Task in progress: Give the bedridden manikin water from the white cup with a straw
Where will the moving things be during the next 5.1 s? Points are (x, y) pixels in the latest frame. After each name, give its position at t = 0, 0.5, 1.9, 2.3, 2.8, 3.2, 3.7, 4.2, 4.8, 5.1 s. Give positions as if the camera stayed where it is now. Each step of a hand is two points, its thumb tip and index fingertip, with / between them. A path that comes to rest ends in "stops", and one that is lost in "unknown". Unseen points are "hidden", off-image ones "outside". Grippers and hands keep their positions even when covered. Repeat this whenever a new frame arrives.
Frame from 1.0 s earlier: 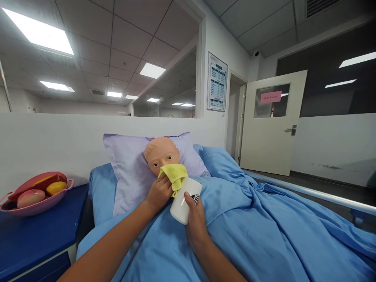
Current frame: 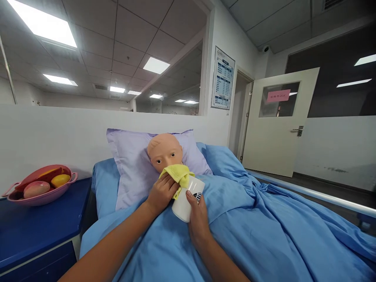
white cup with straw: (188, 198) (178, 204) (176, 207) stops
yellow cloth: (177, 175) (152, 185) (151, 205) stops
left hand: (178, 187)/(183, 181) (146, 182)/(146, 178) (145, 199)/(150, 195) stops
right hand: (187, 190)/(189, 184) (173, 198)/(178, 190) (173, 199)/(173, 195) stops

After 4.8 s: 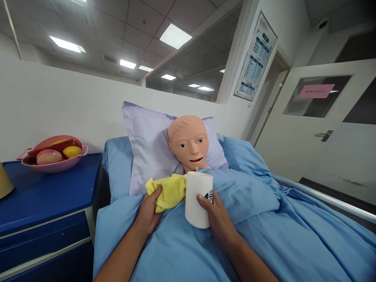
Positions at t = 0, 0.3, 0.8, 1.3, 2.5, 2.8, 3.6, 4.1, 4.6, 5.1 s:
white cup with straw: (199, 201) (199, 200) (209, 196) (217, 192) (215, 194) (214, 194) (215, 195) (209, 195) (202, 201) (197, 203)
yellow cloth: (168, 191) (168, 191) (173, 190) (210, 156) (204, 170) (209, 159) (207, 164) (191, 172) (165, 196) (165, 198)
left hand: (162, 185)/(167, 180) (162, 185)/(167, 180) (171, 191)/(168, 185) (214, 173)/(220, 166) (204, 184)/(211, 176) (209, 175)/(213, 170) (207, 178)/(209, 173) (186, 181)/(191, 173) (161, 192)/(165, 187) (159, 195)/(165, 189)
right hand: (197, 192)/(196, 182) (197, 192)/(196, 183) (208, 189)/(210, 181) (220, 184)/(218, 176) (218, 184)/(214, 178) (217, 184)/(214, 179) (216, 184)/(214, 178) (207, 189)/(208, 181) (197, 198)/(199, 183) (192, 200)/(193, 186)

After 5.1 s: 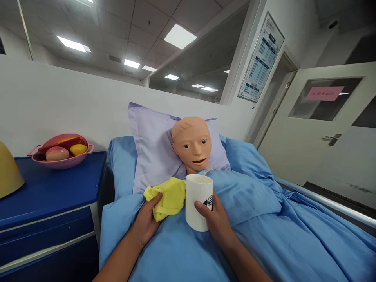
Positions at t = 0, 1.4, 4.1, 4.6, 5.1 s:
white cup with straw: (199, 202) (62, 177) (23, 178) (66, 174) (30, 183)
yellow cloth: (167, 197) (33, 189) (27, 193) stops
yellow thermos jug with gray handle: (8, 171) (8, 171) (8, 171) (16, 176) (2, 176)
left hand: (162, 194)/(168, 188) (33, 182)/(41, 180) outside outside outside
right hand: (194, 199)/(196, 186) (57, 184)/(83, 168) (8, 222)/(41, 198) (55, 178)/(81, 170) (17, 191)/(53, 176)

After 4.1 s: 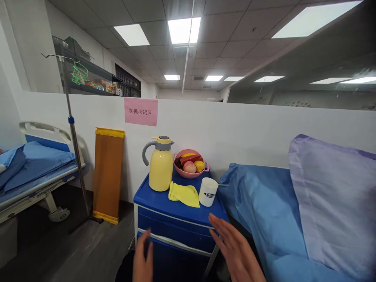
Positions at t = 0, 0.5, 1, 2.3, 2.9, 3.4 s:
white cup with straw: (208, 192) (207, 189) (200, 193) (165, 279) outside outside
yellow thermos jug with gray handle: (161, 166) (160, 166) (157, 167) (115, 199) (121, 212) (131, 212)
left hand: (147, 226)/(147, 216) (149, 152)/(148, 154) (150, 146)/(149, 155) (179, 148)/(157, 149) (190, 176)/(168, 168) (186, 179)/(180, 173)
right hand: (222, 235)/(220, 216) (199, 189)/(211, 187) (192, 195)/(204, 189) outside/(172, 244) outside/(168, 256) outside/(168, 265)

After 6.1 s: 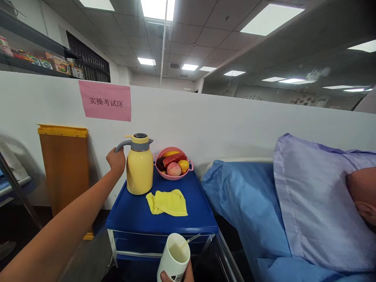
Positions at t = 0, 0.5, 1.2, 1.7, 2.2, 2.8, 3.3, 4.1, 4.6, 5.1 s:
white cup with straw: (184, 260) (185, 262) outside hidden outside outside outside outside outside outside
yellow cloth: (167, 203) (167, 203) (194, 229) outside outside outside outside outside outside outside

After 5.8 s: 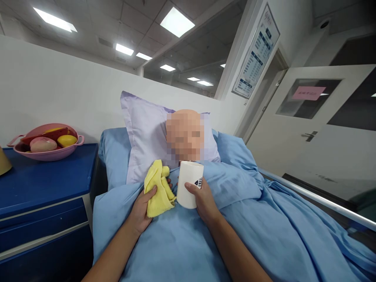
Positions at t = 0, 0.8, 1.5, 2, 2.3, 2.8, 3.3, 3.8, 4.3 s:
white cup with straw: (190, 184) (189, 184) (203, 185) (209, 181) (208, 182) (209, 181) (209, 182) (208, 182) (191, 188)
yellow cloth: (159, 189) (158, 187) (218, 149) (196, 153) (197, 163) (196, 152) (213, 155) (189, 159) (163, 168)
left hand: (158, 185)/(164, 178) (158, 184)/(163, 178) (203, 153)/(213, 136) (203, 162)/(210, 155) (198, 168)/(208, 160) (201, 164)/(207, 158) (212, 155)/(215, 150) (194, 172)/(199, 168) (164, 164)/(163, 160)
right hand: (185, 183)/(185, 175) (184, 183)/(186, 175) (200, 177)/(206, 170) (207, 176)/(214, 168) (205, 176)/(212, 168) (205, 178)/(213, 168) (204, 179)/(213, 169) (202, 179)/(212, 170) (184, 189)/(189, 174)

